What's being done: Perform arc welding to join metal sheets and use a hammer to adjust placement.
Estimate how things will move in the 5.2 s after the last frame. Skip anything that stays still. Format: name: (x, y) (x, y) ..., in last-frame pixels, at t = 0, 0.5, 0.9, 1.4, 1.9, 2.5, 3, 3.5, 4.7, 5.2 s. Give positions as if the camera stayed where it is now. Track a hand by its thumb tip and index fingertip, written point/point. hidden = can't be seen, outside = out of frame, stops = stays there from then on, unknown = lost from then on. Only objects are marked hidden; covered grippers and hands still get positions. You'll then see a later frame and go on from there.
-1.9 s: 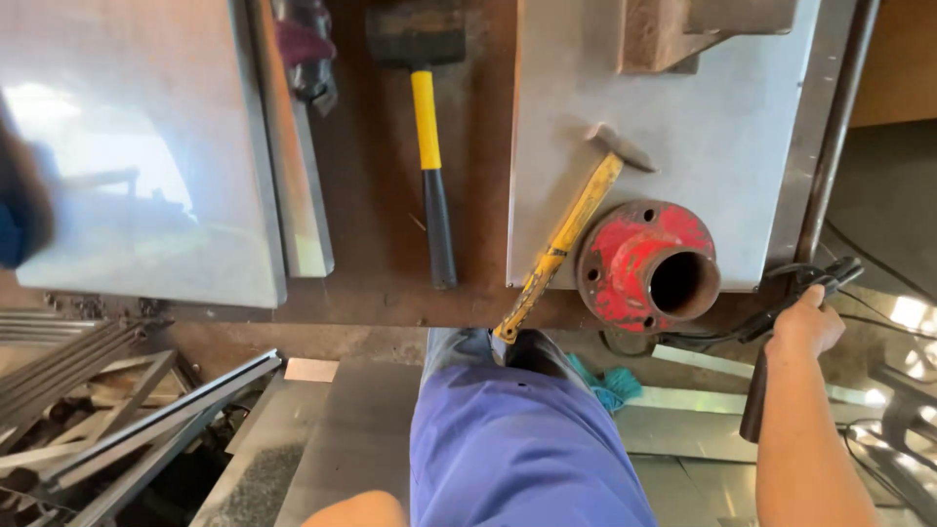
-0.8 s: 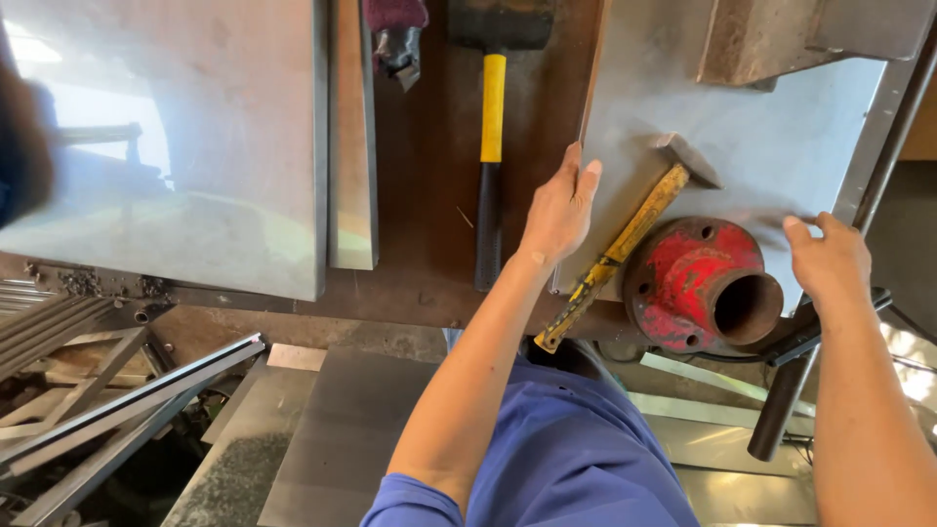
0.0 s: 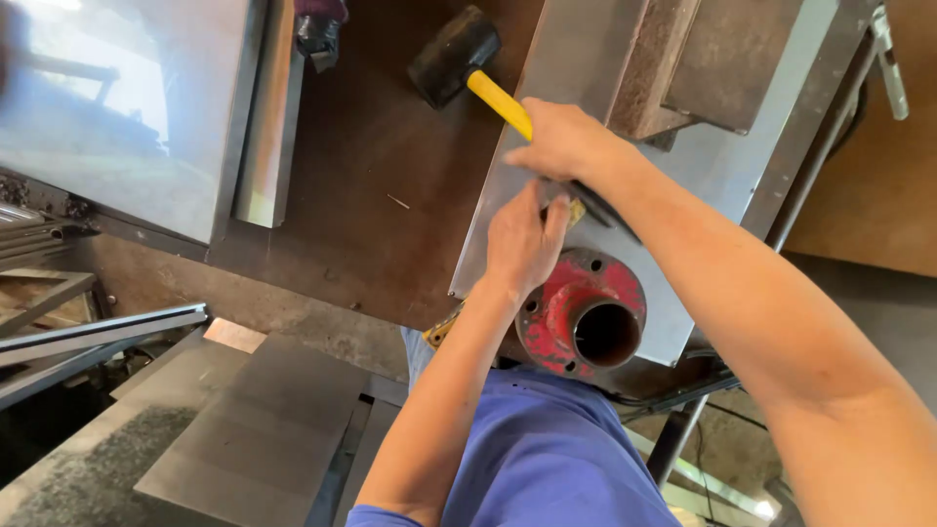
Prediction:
rubber mallet with yellow and black handle: (505, 107) (551, 55) (546, 62) (543, 67) (539, 61) (549, 55) (492, 66) outside (547, 161) (416, 79)
gray rectangular metal sheet: (659, 164) (659, 164) (659, 164) (622, 182) (604, 167) (593, 166) (599, 181) (602, 160) (610, 151) (656, 151)
left hand: (560, 192)/(548, 190) (587, 162)/(586, 134) (602, 171)/(603, 150) (722, 300)/(718, 290) (736, 292)/(737, 279) (742, 287)/(749, 278) (754, 283)/(752, 276) (747, 287)/(745, 281) (744, 252)/(746, 244) (551, 257)/(546, 240)
right hand: (512, 146)/(528, 132) (583, 81)/(576, 47) (601, 77)/(583, 59) (595, 72)/(575, 53) (612, 59)/(557, 29) (592, 53)/(570, 21) (556, 79)/(513, 2) (601, 17)/outside (572, 168)/(563, 143) (424, 118)/(429, 125)

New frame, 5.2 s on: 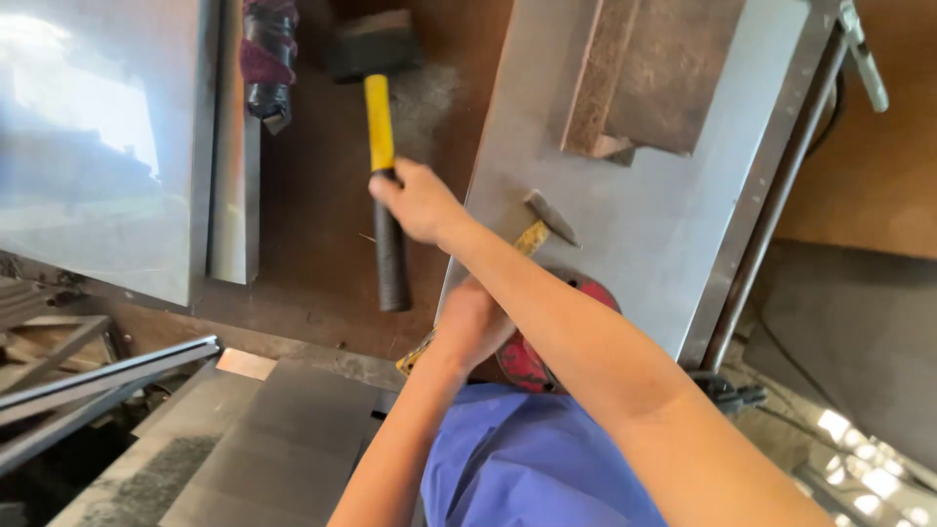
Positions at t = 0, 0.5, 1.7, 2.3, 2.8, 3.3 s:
black electrode holder with welding rod: (728, 398) (728, 398) (719, 391) (729, 427) (507, 508) (330, 394)
metal hammer with worn yellow handle: (524, 244) (524, 244) (524, 244) (510, 267) (401, 168) (431, 115)
gray rectangular metal sheet: (622, 183) (603, 186) (615, 197) (602, 191) stops
left hand: (527, 296)/(522, 277) (455, 239)/(444, 236) (453, 249)/(445, 245) (504, 278)/(484, 257) (446, 194)/(459, 172) (429, 112)/(465, 110)
right hand: (383, 177)/(391, 181) (703, 274)/(711, 275) (740, 363)/(739, 383) (702, 409)/(715, 428) (493, 485)/(504, 498) (306, 391)/(369, 404)

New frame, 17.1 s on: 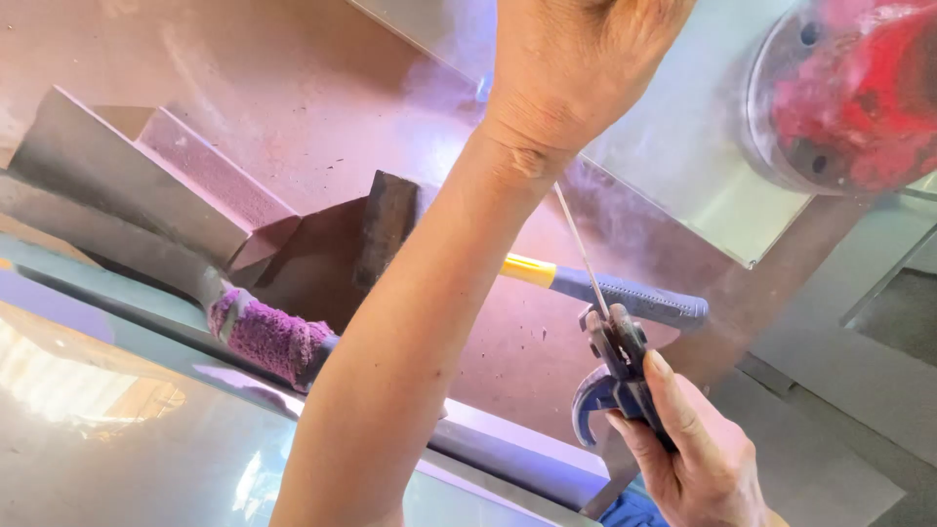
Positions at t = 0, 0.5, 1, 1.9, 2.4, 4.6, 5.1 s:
black electrode holder with welding rod: (630, 378) (627, 387) (718, 453) outside outside outside (720, 510)
right hand: (616, 413)/(653, 348) (618, 423)/(654, 364) (694, 483)/(747, 436) outside outside outside outside/(769, 501)

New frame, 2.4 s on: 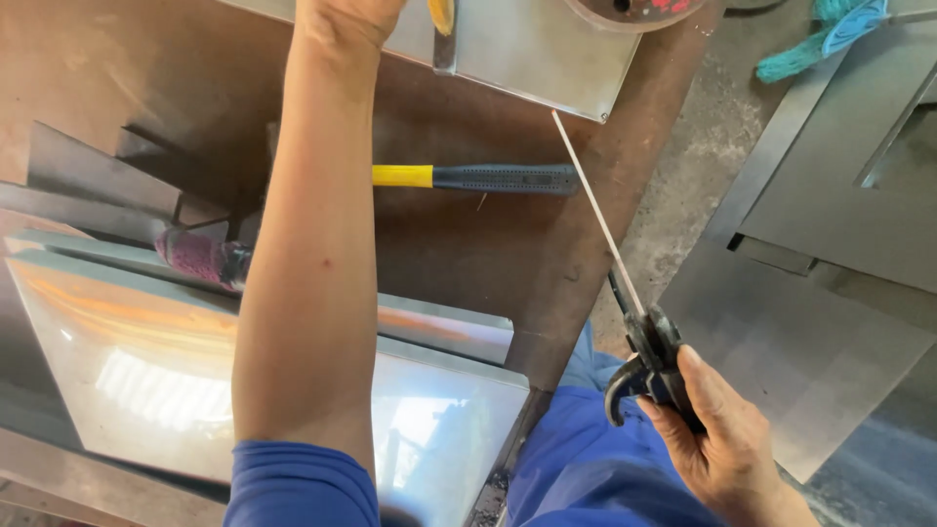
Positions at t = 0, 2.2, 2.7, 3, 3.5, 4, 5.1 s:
black electrode holder with welding rod: (663, 369) (600, 342) (567, 319) (561, 306) (546, 296) (542, 293) (537, 286)
metal hammer with worn yellow handle: (441, 18) hidden hidden hidden (331, 36) (321, 44) (328, 58)
right hand: (649, 403)/(692, 347) (591, 380)/(614, 317) (568, 354)/(580, 291) (562, 345)/(573, 279) (552, 331)/(556, 271) (544, 328)/(550, 267) (545, 322)/(548, 262)

